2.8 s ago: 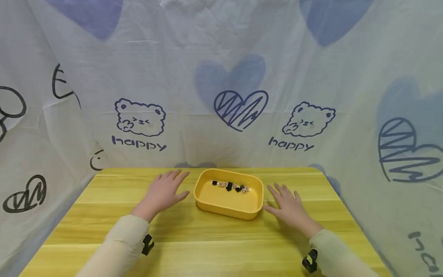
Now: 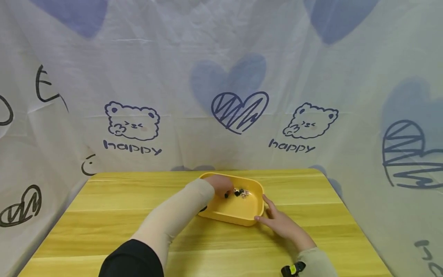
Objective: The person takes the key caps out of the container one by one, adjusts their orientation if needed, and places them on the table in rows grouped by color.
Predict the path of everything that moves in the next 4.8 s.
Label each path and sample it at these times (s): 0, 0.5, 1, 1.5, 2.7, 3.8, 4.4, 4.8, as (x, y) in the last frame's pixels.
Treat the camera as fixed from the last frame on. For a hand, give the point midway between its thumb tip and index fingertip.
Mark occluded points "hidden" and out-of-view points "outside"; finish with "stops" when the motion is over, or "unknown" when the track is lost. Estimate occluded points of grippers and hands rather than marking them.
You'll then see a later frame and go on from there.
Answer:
black keycap: (226, 195) (224, 199) (224, 197) (229, 206) (233, 242) stops
left hand: (223, 191) (222, 196) (226, 197) (231, 206) (233, 239) (234, 240) (232, 219) (227, 198)

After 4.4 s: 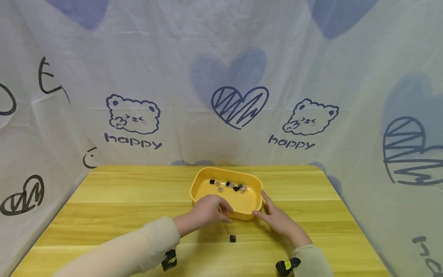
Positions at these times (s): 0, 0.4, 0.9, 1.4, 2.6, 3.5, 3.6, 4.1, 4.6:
black keycap: (212, 182) hidden hidden hidden (214, 194) (219, 189) (220, 192) (226, 211) (224, 231)
left hand: (230, 213) (225, 193) (215, 185) (217, 182) (216, 193) (221, 188) (221, 190) (224, 208) (223, 228)

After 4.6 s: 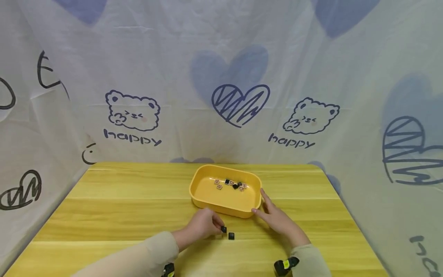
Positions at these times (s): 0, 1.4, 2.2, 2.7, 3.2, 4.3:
black keycap: (235, 186) (235, 186) (235, 186) (235, 186) (235, 186) (230, 197)
left hand: (222, 226) (223, 232) (232, 200) (234, 192) (235, 192) (230, 196)

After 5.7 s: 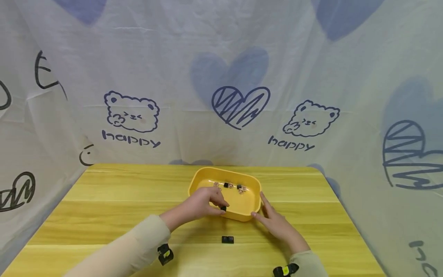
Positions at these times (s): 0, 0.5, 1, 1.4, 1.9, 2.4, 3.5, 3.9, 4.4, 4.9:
black keycap: (224, 208) (216, 224) (216, 235) (216, 237) (218, 238) stops
left hand: (226, 207) (218, 220) (216, 231) (214, 232) (214, 235) (216, 235) (228, 218) (227, 199) (225, 190) (226, 190)

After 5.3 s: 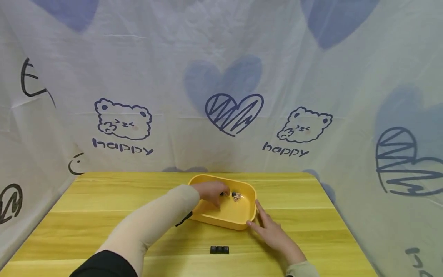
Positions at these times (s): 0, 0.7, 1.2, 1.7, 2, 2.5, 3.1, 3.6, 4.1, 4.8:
black keycap: (222, 194) (220, 200) (222, 209) (223, 202) (224, 201) (218, 210) (204, 226) (205, 243) (204, 247) (207, 247)
left hand: (223, 199) (221, 199) (222, 208) (225, 201) (225, 201) (218, 208) (205, 222) (206, 239) (204, 244) (206, 245)

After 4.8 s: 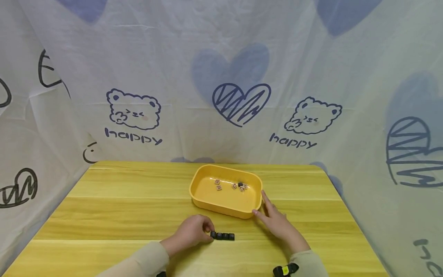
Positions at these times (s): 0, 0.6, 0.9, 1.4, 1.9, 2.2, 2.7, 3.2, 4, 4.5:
black keycap: (240, 184) (240, 184) (240, 184) (240, 184) (240, 184) (240, 184) (240, 185) (241, 188) (241, 189) (240, 200)
left hand: (212, 232) (214, 231) (219, 223) (229, 198) (233, 192) (234, 189) (236, 189) (239, 189) (241, 190) (239, 200)

